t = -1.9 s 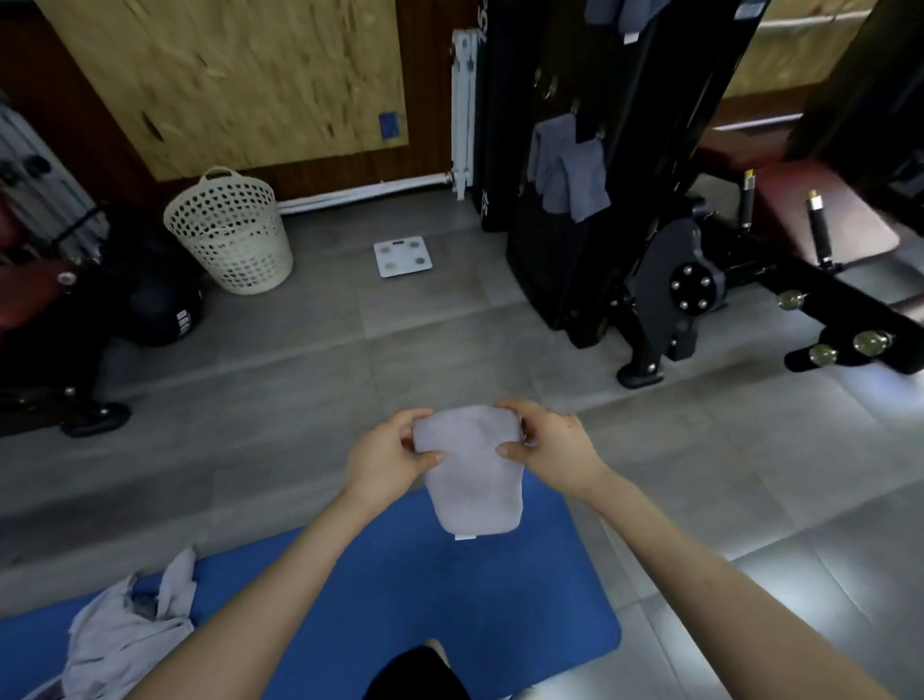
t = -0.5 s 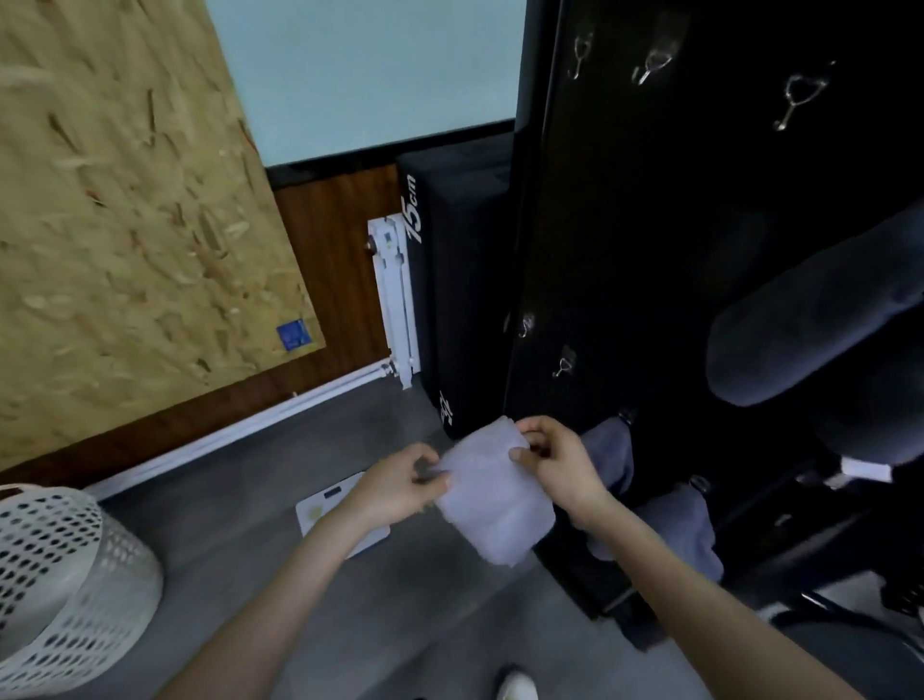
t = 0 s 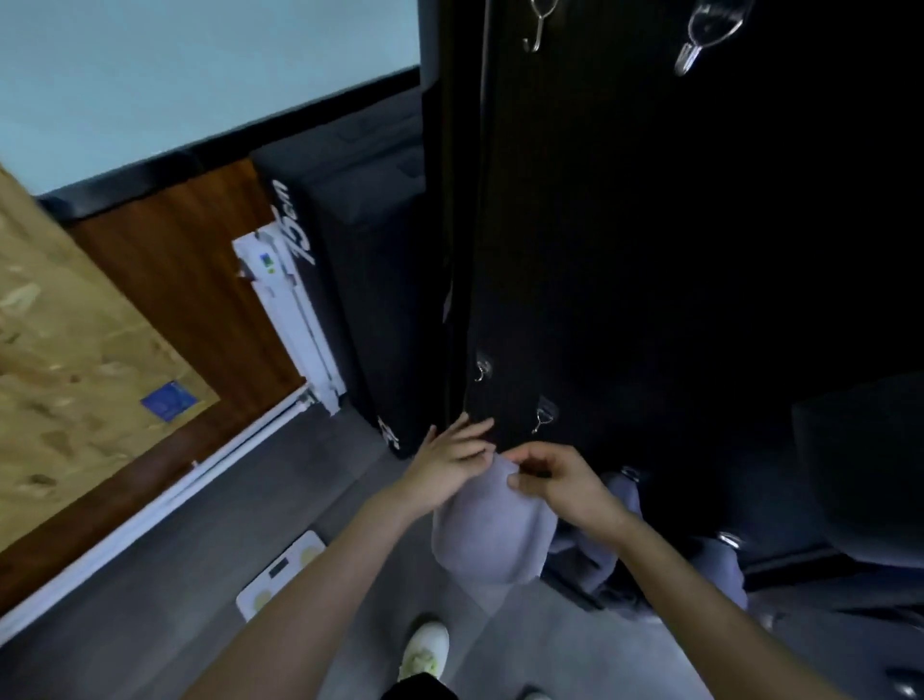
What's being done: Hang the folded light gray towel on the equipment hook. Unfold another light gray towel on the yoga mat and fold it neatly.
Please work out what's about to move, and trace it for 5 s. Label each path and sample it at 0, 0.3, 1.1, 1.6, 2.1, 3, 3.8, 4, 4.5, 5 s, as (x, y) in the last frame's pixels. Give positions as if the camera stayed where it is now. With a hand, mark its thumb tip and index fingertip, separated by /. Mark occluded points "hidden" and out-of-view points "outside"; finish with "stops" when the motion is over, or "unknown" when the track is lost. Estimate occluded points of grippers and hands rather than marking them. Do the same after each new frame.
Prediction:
small folded light gray towel: (491, 522) (485, 458) (516, 439) (522, 437) (527, 435) (521, 418) hidden hidden hidden hidden
left hand: (490, 449)/(502, 442) (510, 425)/(498, 439) (533, 407)/(524, 421) (536, 408)/(522, 416) (536, 419)/(534, 416) (586, 471)/(578, 468) outside outside unknown
right hand: (512, 480)/(500, 464) (521, 455)/(517, 438) (552, 429)/(549, 433) (554, 435)/(551, 429) (542, 441)/(548, 427) (576, 530)/(581, 529) outside outside unknown

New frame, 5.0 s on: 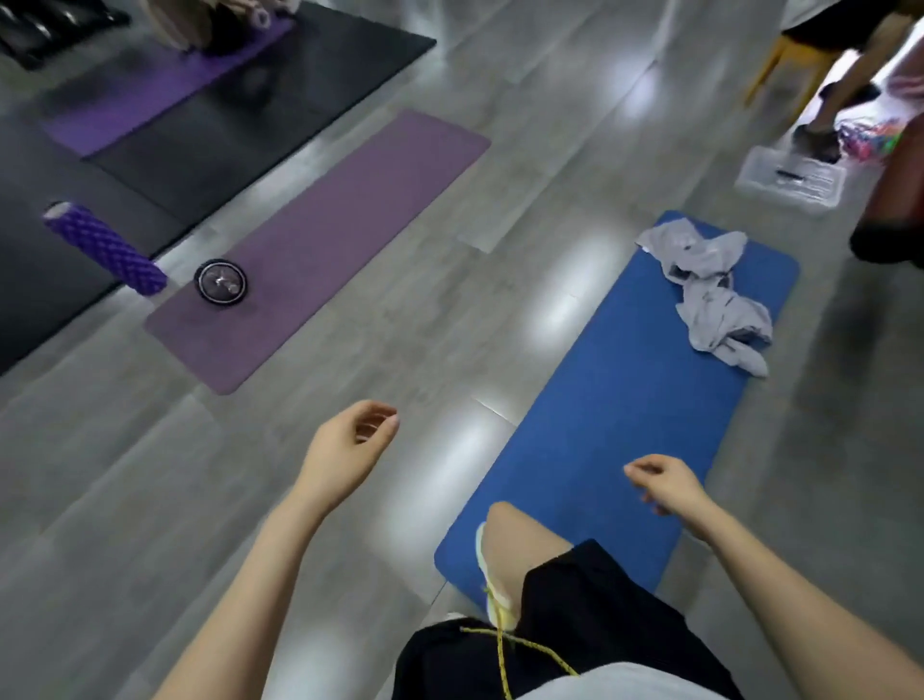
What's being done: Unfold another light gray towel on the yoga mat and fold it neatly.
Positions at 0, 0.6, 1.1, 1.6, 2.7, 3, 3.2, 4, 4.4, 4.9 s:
light gray towel with white logo: (713, 293) (713, 293) (713, 293) (713, 293) (711, 293) (710, 292) (706, 282) (684, 308) (662, 355) (639, 388)
left hand: (395, 416)/(398, 417) (374, 160)/(375, 163) (496, 70)/(497, 71) (617, 87)/(618, 89) (697, 274)/(699, 271) (704, 266)/(706, 268) (715, 260)/(714, 261) (721, 286)/(726, 287) (704, 330)/(707, 329) (654, 352)/(654, 358)
right hand: (626, 468)/(627, 475) (532, 257)/(532, 265) (571, 183)/(568, 188) (633, 185)/(629, 187) (680, 316)/(682, 319) (679, 314)/(681, 318) (684, 295)/(688, 297) (724, 307)/(720, 307) (691, 350)/(687, 352) (611, 406)/(615, 404)

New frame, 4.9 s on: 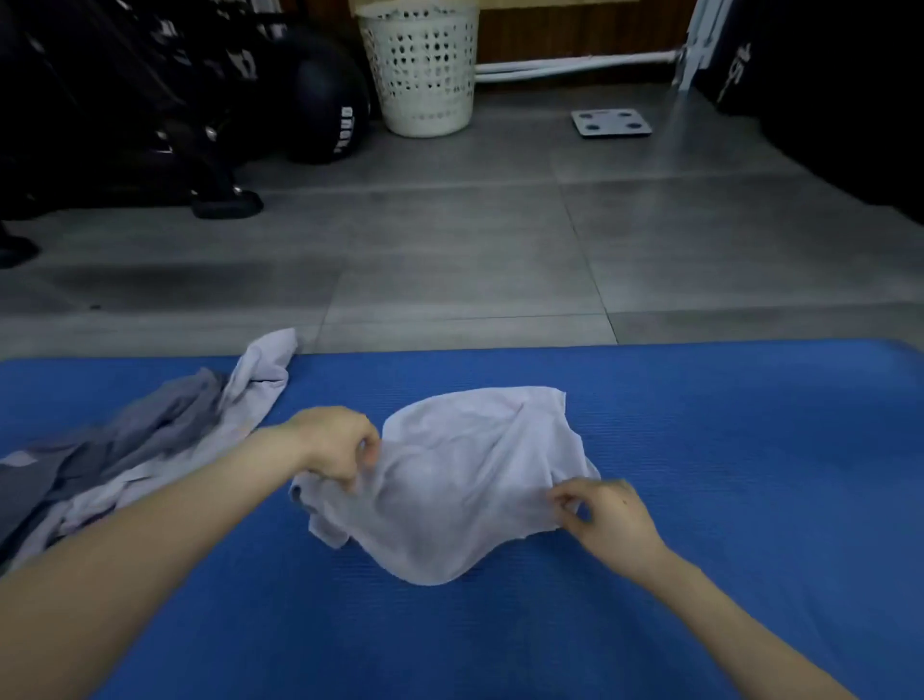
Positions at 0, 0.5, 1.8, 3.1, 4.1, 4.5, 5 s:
light gray towel with white logo: (455, 481) (442, 476) (475, 461) (628, 504) (574, 494) (472, 469) (504, 518)
left hand: (353, 472)/(369, 467) (509, 512)/(496, 476) (452, 356)/(462, 354) (575, 369)/(575, 362) (368, 495)/(371, 492) (281, 384)/(286, 382) (307, 465)/(300, 451)
right hand: (559, 513)/(544, 509) (598, 476)/(586, 464) (580, 466)/(588, 457) (826, 405)/(827, 389) (530, 484)/(522, 481) (517, 377)/(512, 380) (472, 465)/(471, 455)

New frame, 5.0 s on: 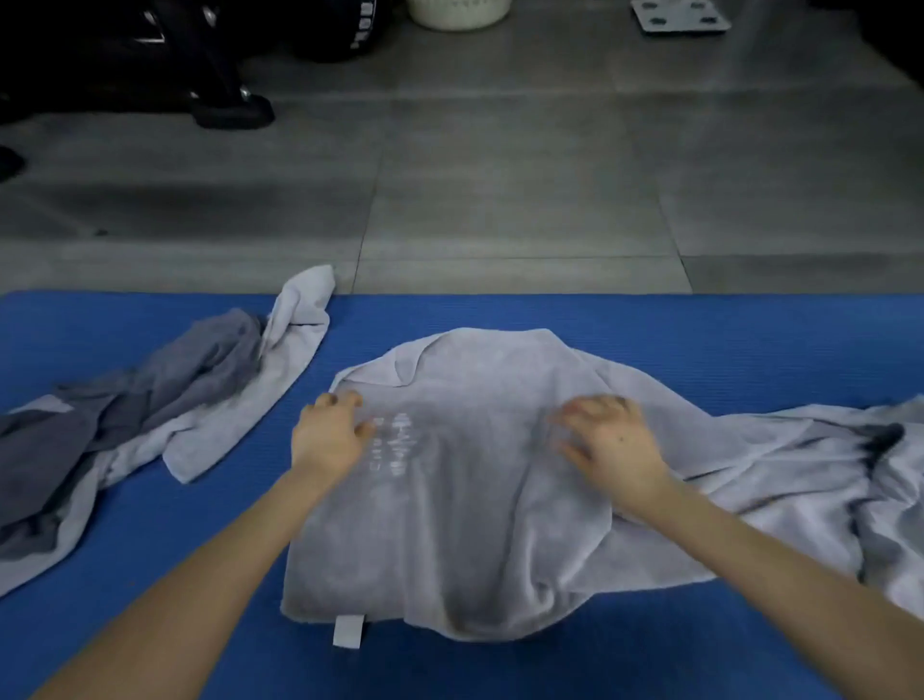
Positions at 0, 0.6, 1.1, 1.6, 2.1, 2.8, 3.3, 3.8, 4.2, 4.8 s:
light gray towel with white logo: (592, 491) (575, 484) (554, 504) (518, 498) (614, 491) (627, 494) (648, 475) (621, 471) (589, 477) (590, 483)
left hand: (365, 424)/(355, 408) (370, 633)/(373, 569) (415, 565)/(423, 527) (598, 517)/(607, 486) (744, 463)/(746, 438) (746, 427)/(733, 424) (740, 304)/(732, 292) (842, 562)/(809, 549) (766, 643)/(800, 621) (816, 570)/(789, 558)
right hand: (558, 434)/(553, 422) (555, 620)/(555, 598) (566, 685)/(558, 679) (825, 609)/(854, 592) outside outside outside outside outside outside

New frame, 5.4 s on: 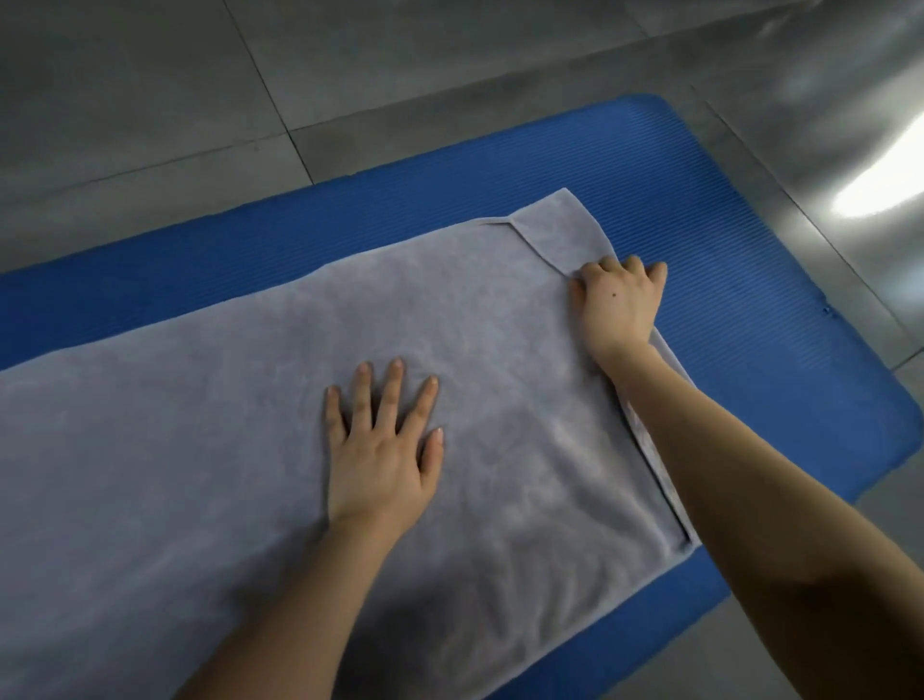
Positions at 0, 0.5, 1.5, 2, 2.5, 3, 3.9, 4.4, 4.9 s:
light gray towel with white logo: (245, 483) (248, 488) (260, 539) (260, 539) (183, 552) (182, 617) (423, 491) (426, 466) (447, 494)
left hand: (434, 430)/(425, 385) (434, 428)/(426, 380) (87, 634)/(141, 554) outside outside outside (529, 566)/(532, 541) (463, 285)/(446, 272) (416, 201)/(407, 197)
right hand: (592, 274)/(594, 289) (521, 218)/(529, 224) (315, 503)/(317, 465) outside outside outside (535, 254)/(514, 231) (557, 500)/(572, 508) (607, 507)/(620, 507)

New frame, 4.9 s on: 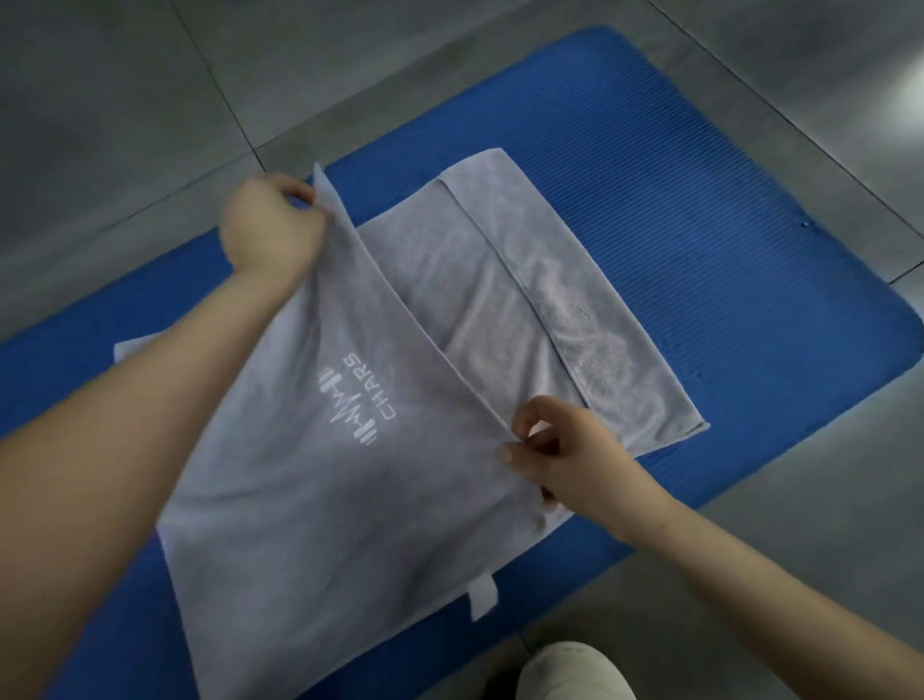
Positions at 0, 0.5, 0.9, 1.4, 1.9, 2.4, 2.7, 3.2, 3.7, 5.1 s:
light gray towel with white logo: (390, 447) (435, 403) (416, 396) (442, 389) (424, 378) (420, 383) (400, 391) (400, 391) (401, 411) (347, 434)
left hand: (320, 197)/(318, 193) (500, 156)/(503, 169) (336, 287)/(350, 264) (227, 293)/(237, 295) (182, 284)/(167, 293) (198, 305)/(158, 289) (352, 384)/(350, 363) (464, 488)/(441, 445) (368, 510)/(365, 487) (328, 566)/(303, 557)
right hand: (501, 445)/(515, 444) (667, 375)/(675, 381) (580, 307)/(586, 306) (521, 163)/(524, 156) (494, 143)/(503, 136) (495, 174)/(501, 148) (516, 364)/(513, 328) (601, 399)/(601, 353) (658, 384)/(679, 393) (244, 352)/(234, 314)

